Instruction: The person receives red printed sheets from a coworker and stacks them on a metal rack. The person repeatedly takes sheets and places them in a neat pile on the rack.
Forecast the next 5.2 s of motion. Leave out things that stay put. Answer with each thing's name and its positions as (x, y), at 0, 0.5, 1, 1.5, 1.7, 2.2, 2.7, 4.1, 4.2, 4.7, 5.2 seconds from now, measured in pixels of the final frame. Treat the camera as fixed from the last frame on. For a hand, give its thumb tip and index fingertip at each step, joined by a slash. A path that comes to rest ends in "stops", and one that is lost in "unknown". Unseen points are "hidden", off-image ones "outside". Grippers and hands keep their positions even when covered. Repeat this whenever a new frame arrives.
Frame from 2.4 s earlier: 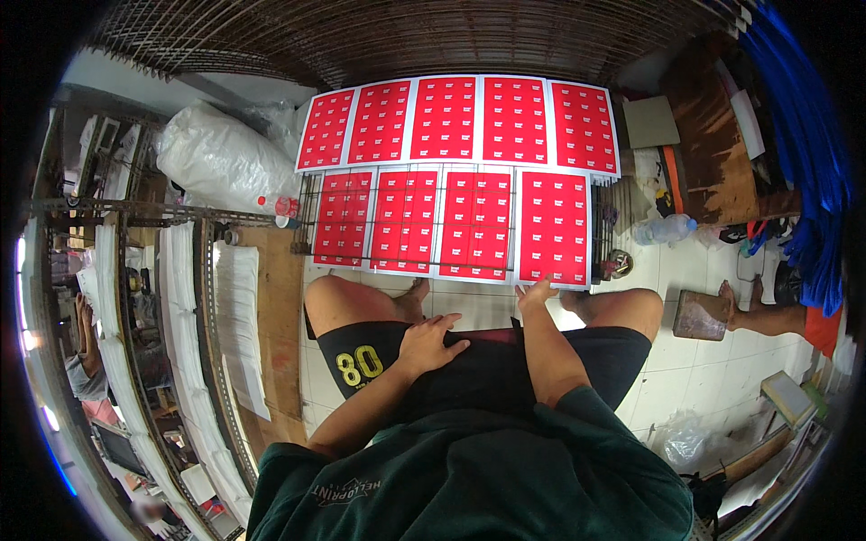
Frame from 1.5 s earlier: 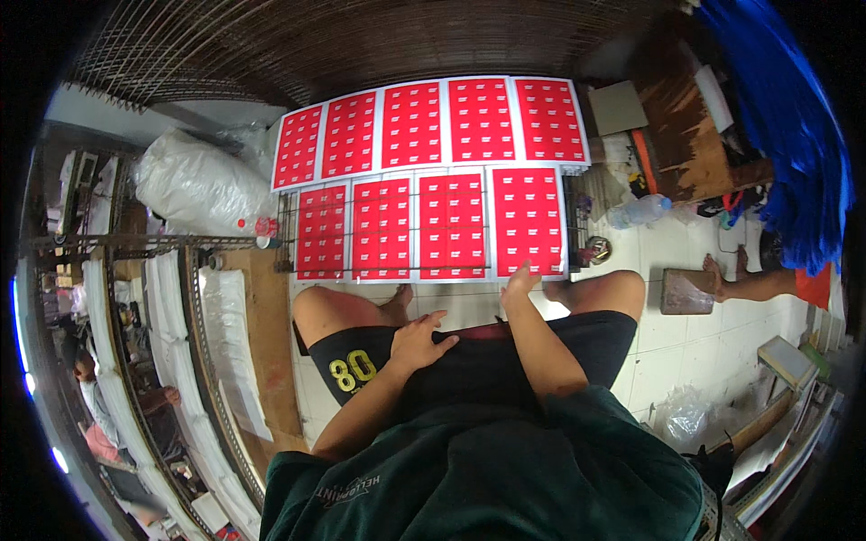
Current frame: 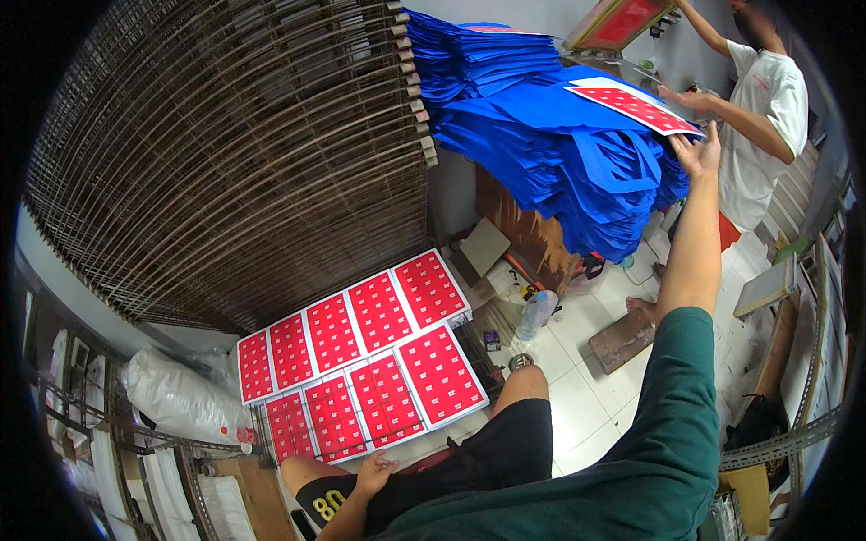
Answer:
red printed sheet: (636, 108) (621, 100) (629, 105) (638, 97) (655, 73) (483, 167) (399, 224) (372, 400) (372, 400) (378, 400) (380, 398)
left hand: (396, 464)/(386, 454) (400, 463)/(388, 452) (401, 465)/(389, 453) (403, 463)/(389, 450) (402, 459)/(392, 446) (433, 380)/(394, 316) (337, 392)/(322, 360) (382, 440)/(367, 437) (384, 440)/(369, 439) (395, 445)/(383, 441) (399, 445)/(389, 443)
right hand: (709, 119)/(686, 128) (673, 108)/(663, 106) (660, 114)/(656, 109) (666, 117)/(668, 104) (677, 103)/(688, 93) (476, 320)/(533, 293) (393, 382)/(438, 356) (523, 357)/(533, 357) (522, 356)/(532, 357) (531, 354)/(537, 353) (534, 353)/(541, 352)

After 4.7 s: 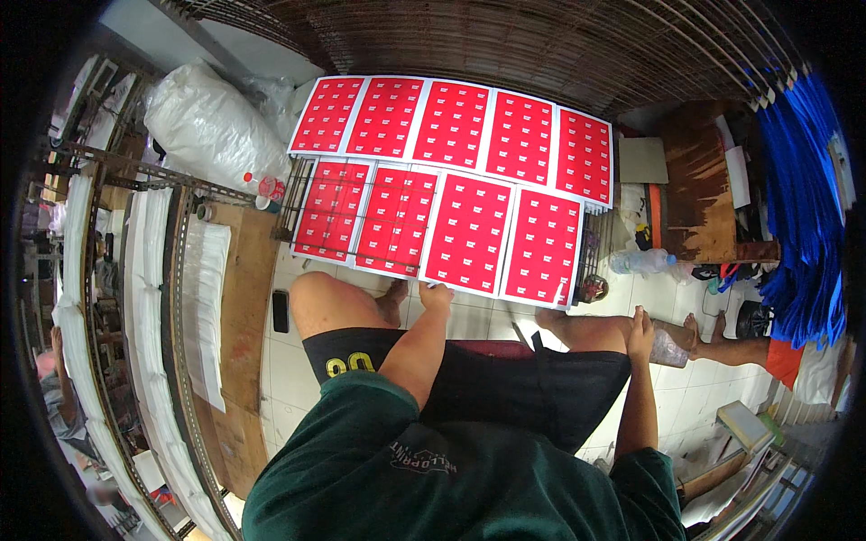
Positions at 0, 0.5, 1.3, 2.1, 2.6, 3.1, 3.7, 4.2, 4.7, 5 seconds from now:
left hand: (443, 285)/(431, 272) (444, 286)/(434, 277) (438, 282)/(433, 279) (431, 287)/(436, 285) (426, 262)/(426, 265) (450, 282)/(431, 270) (420, 278)/(403, 260) (445, 275)/(431, 253) (730, 368)/(755, 289) (722, 371)/(738, 303)
right hand: (641, 309)/(639, 307) (641, 309)/(640, 308) (642, 310)/(639, 309) (642, 314)/(638, 310) (831, 320)/(831, 311) (838, 336)/(835, 317) unknown

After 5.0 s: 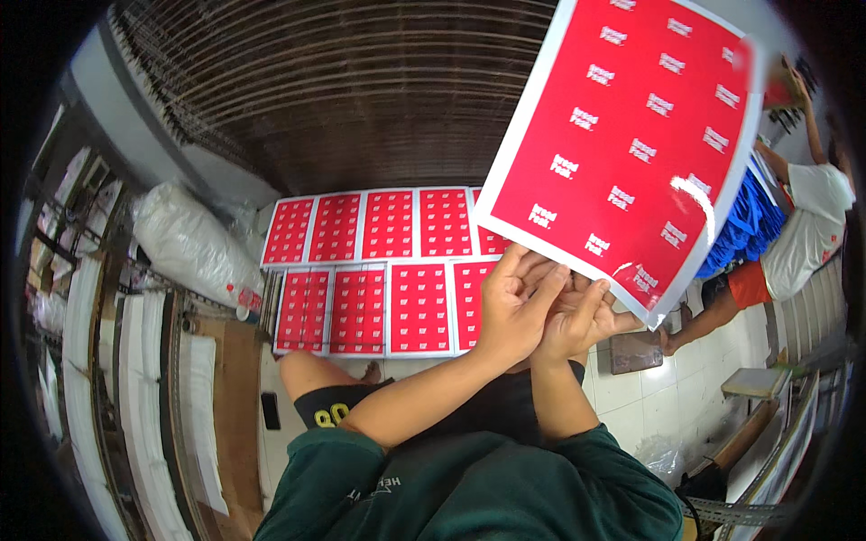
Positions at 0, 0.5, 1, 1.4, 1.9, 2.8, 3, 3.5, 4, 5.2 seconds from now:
red printed sheet: (629, 146) (430, 204) (348, 303) (356, 311) stops
left hand: (565, 274)/(552, 231) (387, 317)/(371, 302) (342, 345)/(330, 339) (351, 343)/(339, 349) (350, 349)/(336, 351) (353, 349)/(337, 351) (353, 348)/(338, 350) (357, 349)/(343, 353) (356, 355)/(339, 359) (437, 378)/(426, 363)
right hand: (605, 281)/(649, 281) (559, 323)/(580, 302) (571, 327)/(581, 327) (575, 329)/(584, 329) (574, 326)/(584, 327) (576, 325)/(583, 326) (577, 326)/(586, 326) (578, 328)/(588, 326) (577, 327)/(587, 327) (570, 328)/(576, 330)

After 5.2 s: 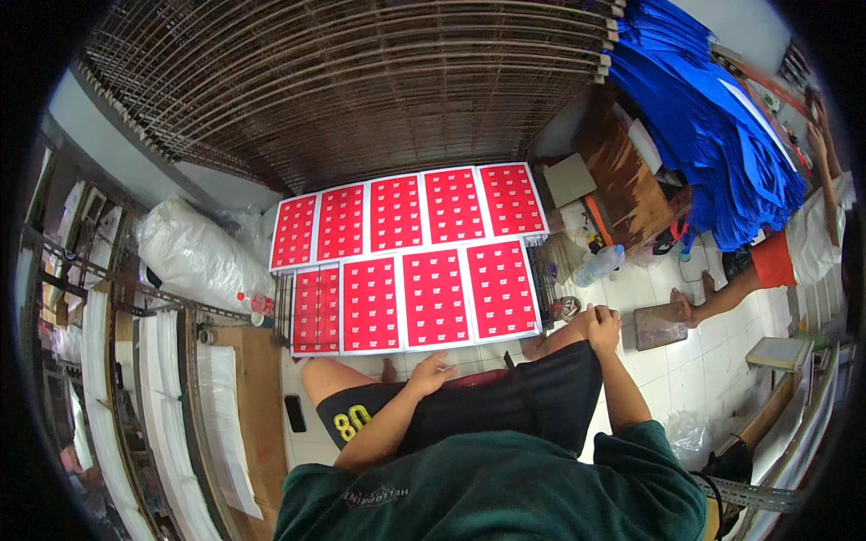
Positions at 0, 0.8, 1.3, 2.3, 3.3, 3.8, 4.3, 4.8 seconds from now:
red printed sheet: hidden hidden hidden (753, 132) (695, 26) (517, 24) (384, 121) (260, 296)
left hand: (456, 370)/(444, 355) (456, 365)/(440, 344) (449, 364)/(434, 345) (441, 364)/(427, 351) (524, 287)/(506, 220) (460, 250)/(392, 180) (333, 289)/(306, 252) (267, 356)/(257, 352)
right hand: (591, 309)/(598, 309) (610, 312)/(610, 314) (703, 273)/(695, 278) (798, 179)/(791, 171) (751, 195)/(765, 169) (581, 255)/(647, 206) (487, 307)/(495, 264) (595, 301)/(602, 301)

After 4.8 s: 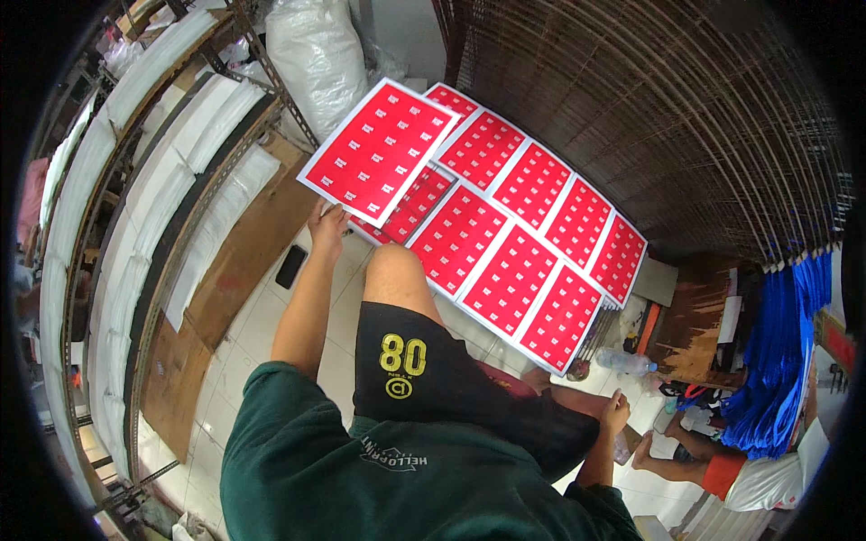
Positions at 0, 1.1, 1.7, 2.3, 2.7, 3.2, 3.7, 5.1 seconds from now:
red printed sheet: (379, 150) (398, 202) (401, 203) (402, 204) (402, 200) (399, 192) stops
hinged wire rack shelf: hidden hidden hidden hidden hidden (593, 134) (608, 166) (532, 236)
left hand: (339, 208)/(328, 195) (367, 236)/(361, 228) (368, 240)/(361, 231) (368, 239)/(360, 234) (374, 214)/(362, 204) (621, 80)/(614, 79) (605, 103)/(600, 101) (489, 255)/(487, 259)
right hand: (619, 392)/(619, 395) (621, 396)/(621, 406) (621, 398)/(621, 407) (623, 398)/(623, 407) (618, 399)/(619, 406) (615, 386)/(615, 390) (620, 393)/(618, 395) (667, 409)/(669, 406)

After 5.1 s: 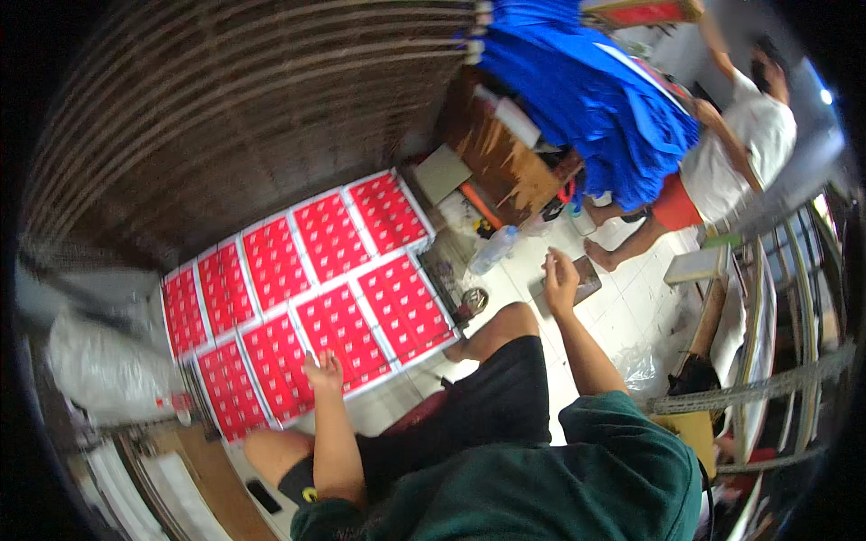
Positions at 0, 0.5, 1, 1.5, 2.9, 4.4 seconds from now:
red printed sheet: hidden hidden (682, 112) (674, 109) (432, 225) (393, 208)
left hand: (306, 353)/(313, 352) (341, 362)/(345, 363) (346, 362)/(349, 364) (352, 376)/(353, 375) (332, 489)/(308, 475) (325, 469)/(303, 458)
right hand: (554, 260)/(554, 255) (712, 174)/(695, 168) (711, 141)/(703, 133) (702, 143)/(694, 134) (475, 251)/(481, 235) (417, 242)/(432, 240)

